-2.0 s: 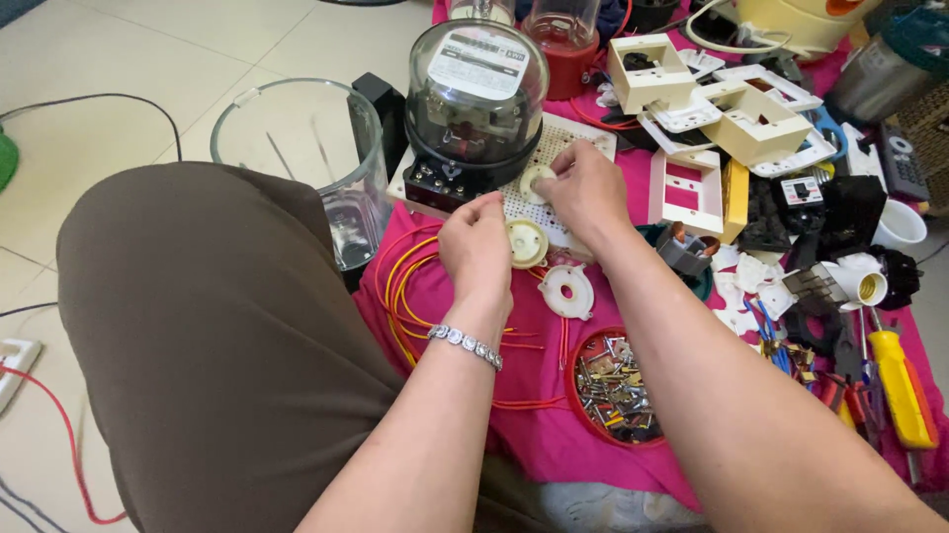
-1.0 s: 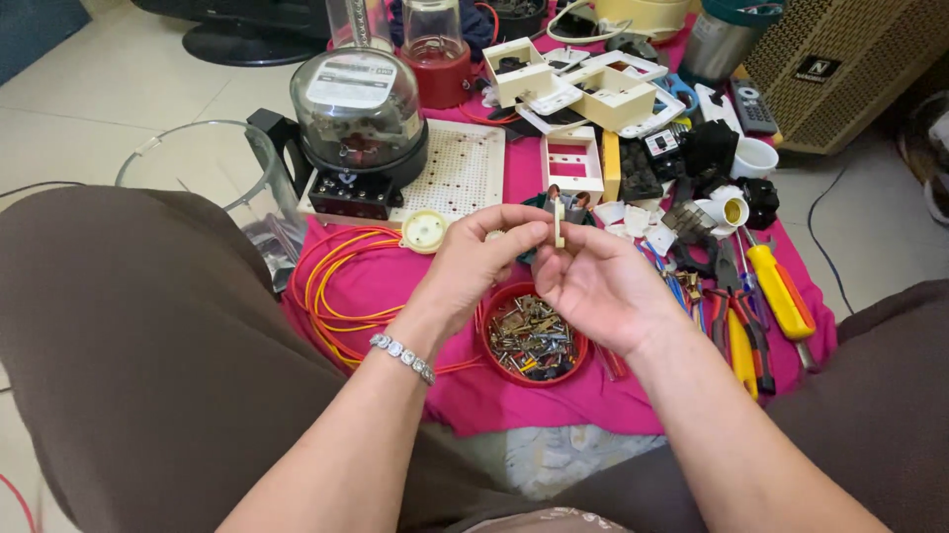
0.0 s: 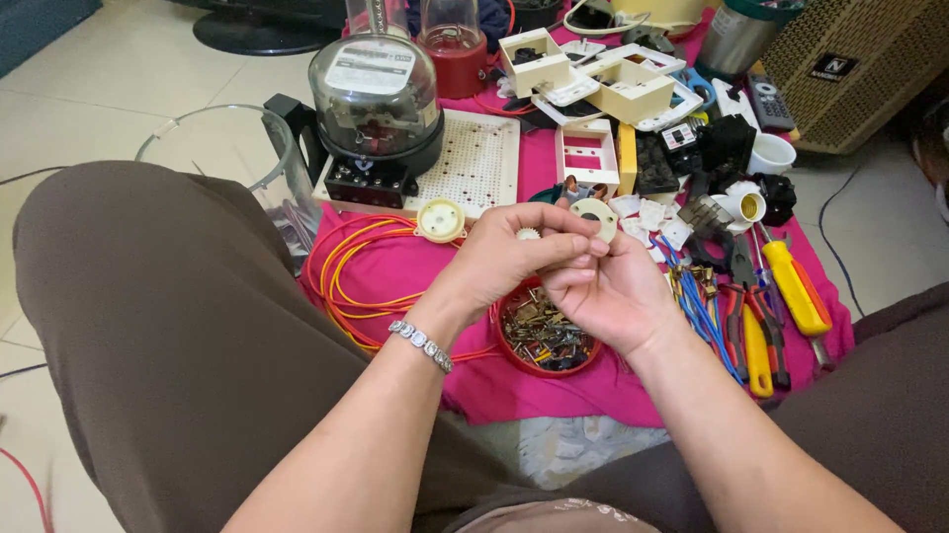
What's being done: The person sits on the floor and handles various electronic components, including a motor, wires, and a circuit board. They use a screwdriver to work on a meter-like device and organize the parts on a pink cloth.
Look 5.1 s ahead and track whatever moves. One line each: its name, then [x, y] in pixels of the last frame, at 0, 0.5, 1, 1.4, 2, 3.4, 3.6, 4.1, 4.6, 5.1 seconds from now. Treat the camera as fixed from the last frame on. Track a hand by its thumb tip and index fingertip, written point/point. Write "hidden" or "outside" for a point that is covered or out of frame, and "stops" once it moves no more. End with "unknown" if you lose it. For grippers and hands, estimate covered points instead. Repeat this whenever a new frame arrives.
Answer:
small cream ring disc: [593, 221] [572, 220] [532, 185] [534, 195] [536, 210] stops
left hand: [585, 249]/[592, 228] [560, 209]/[556, 215] [520, 187]/[518, 188] [541, 188]/[544, 192] [437, 168]/[440, 179] [399, 172]/[421, 197] [403, 160]/[410, 200] [403, 150]/[407, 199] [395, 147]/[412, 198] [393, 144]/[413, 193]
right hand: [586, 220]/[589, 224] [577, 202]/[567, 197] [608, 209]/[618, 190] [623, 199]/[614, 196] [685, 177]/[677, 209] [702, 184]/[676, 212] [699, 187]/[672, 215] [694, 194]/[666, 219] [689, 197]/[660, 218] [682, 196]/[655, 217]

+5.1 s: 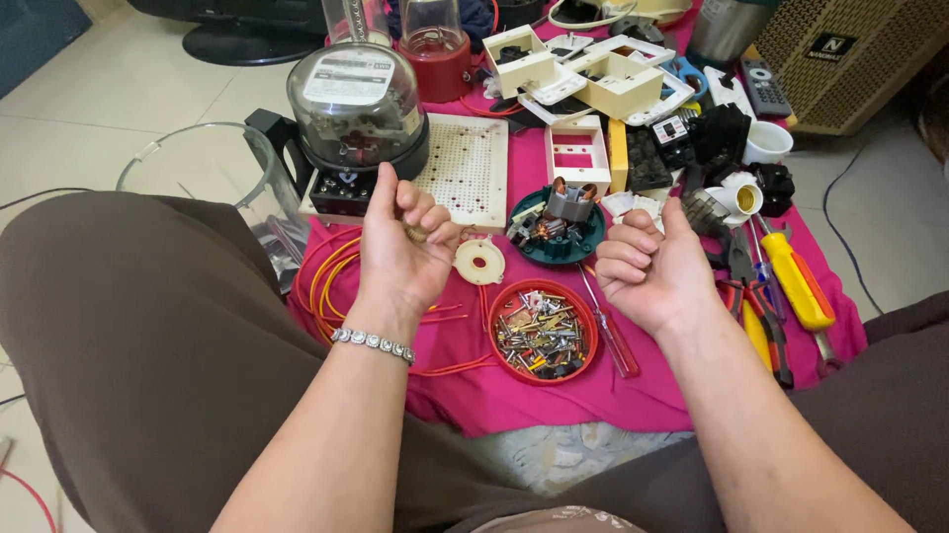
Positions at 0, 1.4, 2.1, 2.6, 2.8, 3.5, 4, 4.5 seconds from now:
cream round plastic cap: hidden [537, 254] [603, 228] [619, 218] [587, 220] [523, 232] [476, 219] [476, 222]
white round plate with center hole: [479, 262] hidden [482, 264] [472, 227] [500, 241] [521, 253] [477, 239] [476, 242]
left hand: [379, 156]/[401, 204] [517, 250]/[510, 263] [476, 263]/[456, 265] [460, 203]/[469, 214] [488, 194]/[505, 218] [502, 204]/[513, 221] [447, 196]/[456, 210] [448, 201]/[456, 215]
right hand: [677, 193]/[649, 217] [555, 236]/[556, 235] [620, 225]/[624, 211] [635, 215]/[642, 204] [604, 209]/[608, 197] [555, 217]/[560, 215] [603, 232]/[602, 241] [599, 227]/[597, 223]

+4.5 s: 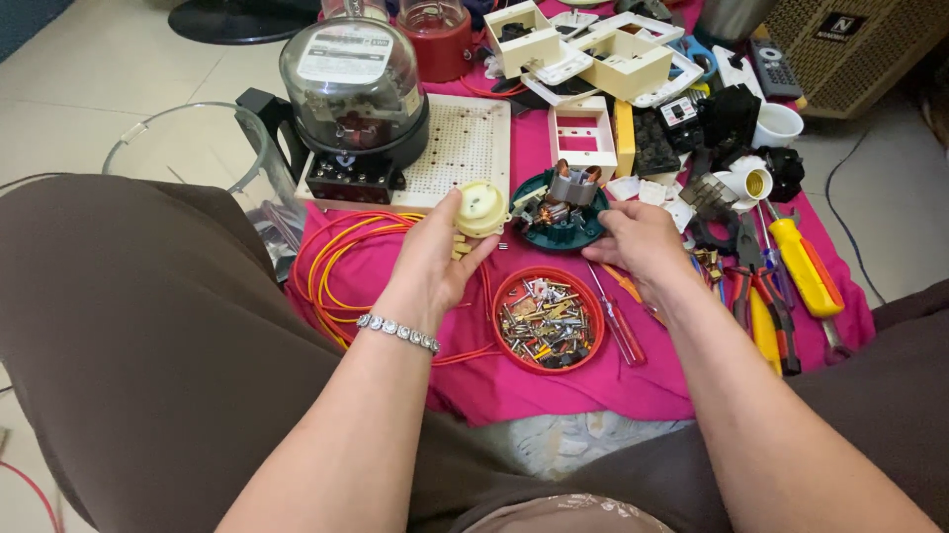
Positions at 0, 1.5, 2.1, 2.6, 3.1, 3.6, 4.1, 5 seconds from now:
small cream ring disc: [529, 197] [755, 189] [751, 193] [753, 195] [752, 203] stops
cream round plastic cap: [479, 207] [491, 212] [495, 211] [500, 211] [432, 182] [436, 189] [439, 189] [452, 191]
white round plate with center hole: [479, 228] [491, 232] [496, 231] [501, 232] hidden hidden hidden hidden
motor on teal base: [560, 209] [784, 214] [778, 215] [772, 210] [769, 214] [766, 222] stops
left hand: [450, 185]/[457, 200] [464, 198]/[483, 207] [469, 197]/[486, 204] [473, 195]/[491, 204] [402, 176]/[419, 178] [407, 180]/[413, 197] [407, 176]/[418, 194] [420, 183]/[430, 197]
right hand: [605, 213]/[602, 209] [840, 242]/[832, 245] [839, 230]/[826, 232] [827, 229]/[818, 218] [831, 230]/[824, 222] [536, 239]/[527, 229] [505, 255]/[507, 246] [544, 234]/[539, 225]

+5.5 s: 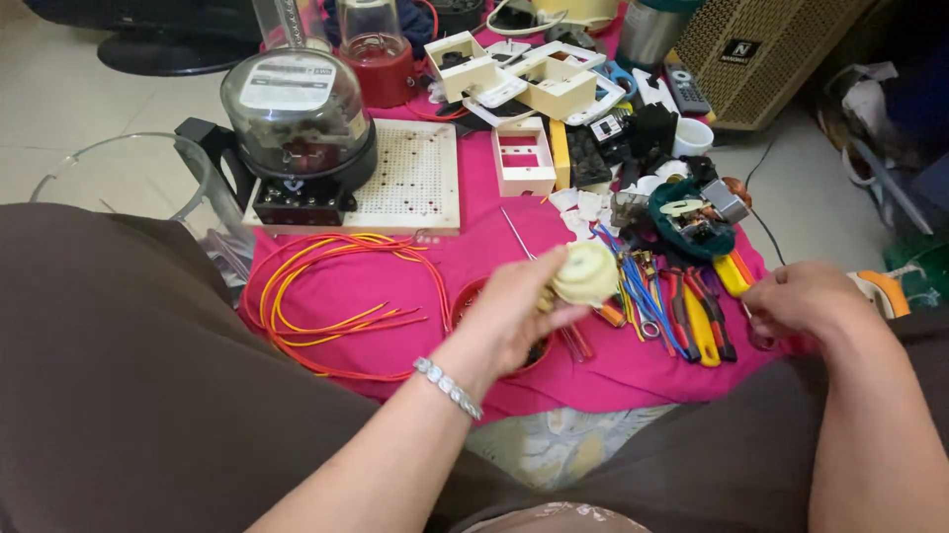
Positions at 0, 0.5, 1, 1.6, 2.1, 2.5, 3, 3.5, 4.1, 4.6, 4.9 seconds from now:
cream round plastic cap: [586, 274] [595, 293] [591, 280] [572, 264] [674, 161] [662, 162] [654, 164] [597, 207] [505, 212] [523, 227] [559, 226]
white round plate with center hole: hidden hidden hidden hidden hidden hidden hidden hidden [521, 214] [537, 230] [567, 224]
small cream knob: hidden hidden hidden hidden [525, 274] [521, 269] [520, 267] [523, 270] [514, 259] [557, 239] [743, 219]
small cream knob: hidden hidden hidden hidden [528, 283] [523, 276] [522, 275] [522, 279] [536, 280] [547, 280] [581, 283]
small cream knob: hidden hidden hidden hidden [516, 291] [511, 286] [509, 282] [518, 287] [509, 275] [529, 288] [567, 286]
left hand: [563, 252]/[579, 266] [573, 272]/[587, 291] [565, 263]/[584, 275] [549, 232]/[551, 254] [513, 238]/[539, 240] [518, 253]/[527, 233] [504, 236]/[524, 225] [513, 222]/[544, 235] [482, 200]/[512, 216] [500, 228]/[534, 234] [534, 224]/[573, 229]
right hand: [755, 304]/[762, 319] [746, 299]/[746, 310] [760, 242]/[751, 245] [583, 259]/[584, 245] [691, 160]/[701, 154] [679, 158]/[685, 151] [666, 167]/[678, 152] [619, 197]/[618, 191] [515, 271]/[526, 254] [566, 247]/[566, 240] [761, 221]/[757, 223]

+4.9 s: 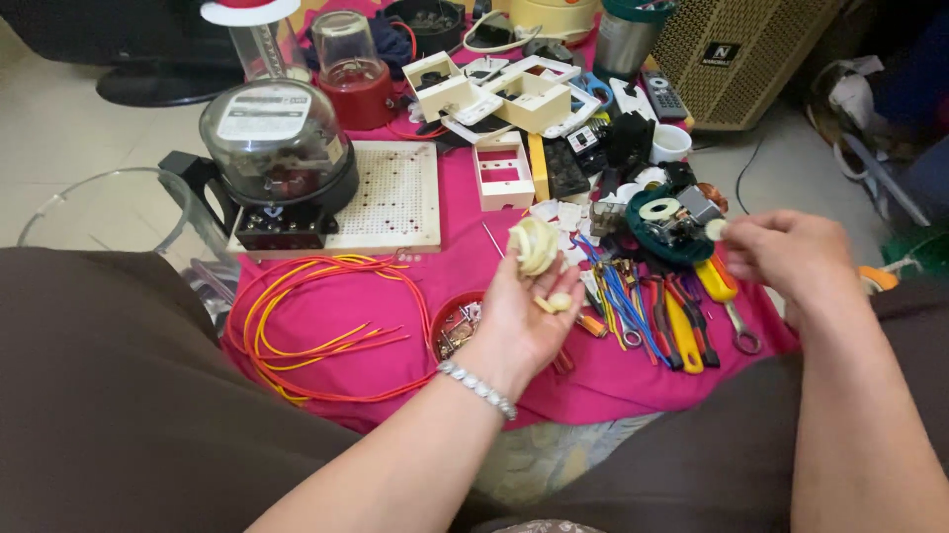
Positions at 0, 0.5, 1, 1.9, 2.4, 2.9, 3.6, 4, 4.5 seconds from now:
cream round plastic cap: [534, 246] [589, 227] [586, 238] [558, 222] [563, 227] [563, 232] [561, 234] [638, 271] [537, 222]
white round plate with center hole: [543, 243] [595, 231] [594, 241] [568, 225] [575, 230] [576, 235] [573, 236] hidden hidden
small cream knob: [716, 230] [714, 239] [697, 255] [720, 253] [720, 253] [720, 253] [716, 257] [717, 254] [726, 220]
small cream knob: [559, 301] [607, 286] [607, 294] [593, 277] [747, 244] [724, 245] [726, 245] [722, 249] [732, 213]
small cream knob: [546, 305] [589, 289] [590, 299] [573, 283] [574, 288] [574, 295] [571, 296] [633, 341] [541, 285]
left hand: [509, 245]/[549, 248] [558, 229]/[596, 236] [557, 242]/[597, 247] [530, 224]/[568, 226] [537, 231]/[577, 225] [540, 238]/[581, 232] [537, 240]/[577, 234] [607, 268]/[651, 275] [509, 216]/[550, 216]
right hand: [733, 231]/[730, 233] [737, 233]/[740, 227] [712, 258]/[717, 261] [600, 288]/[606, 272] [756, 244]/[766, 244] [737, 248]/[733, 243] [738, 251]/[739, 246] [736, 245]/[732, 242] [743, 210]/[746, 195]

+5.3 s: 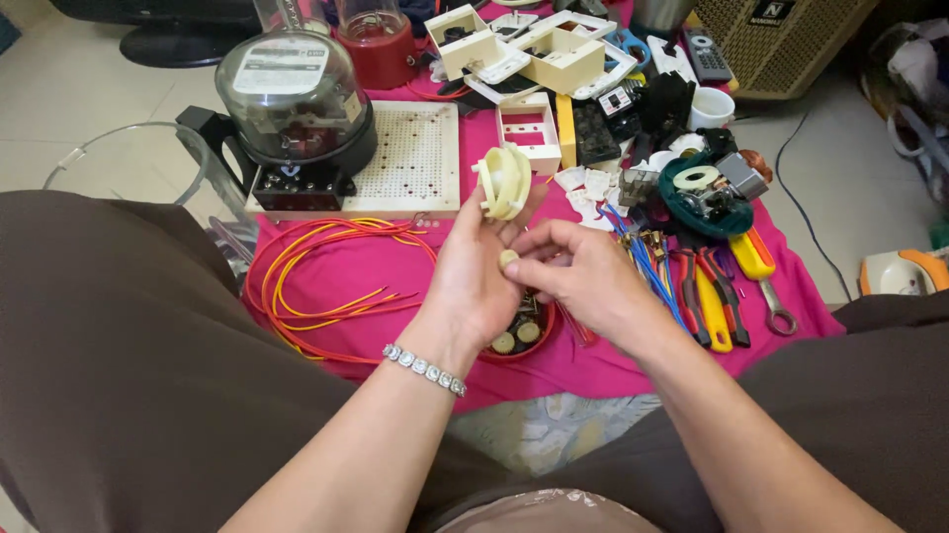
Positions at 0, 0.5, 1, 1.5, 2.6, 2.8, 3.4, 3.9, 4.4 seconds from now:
cream round plastic cap: [503, 181] [482, 183] [571, 228] [785, 265] [777, 311] stops
bundle of red and yellow wires: [342, 292] [342, 292] [342, 292] [342, 292] [342, 292] [342, 292] [342, 294] [318, 225] hidden
small cream knob: [509, 261] [543, 315] stops
left hand: [477, 176]/[525, 184] [457, 181]/[491, 194] [561, 218]/[553, 235] [526, 218]/[533, 215] [385, 192]/[389, 179] [325, 214]/[305, 197] [290, 265]/[280, 266] [360, 147]/[350, 156] [267, 23]/[257, 38]
right hand: [512, 274]/[517, 249] [549, 269]/[552, 252] [573, 230]/[580, 209] [804, 262]/[817, 251] [672, 231]/[667, 233] [571, 277]/[565, 269] [534, 264]/[525, 258] [506, 191]/[536, 131] [490, 218]/[475, 229]

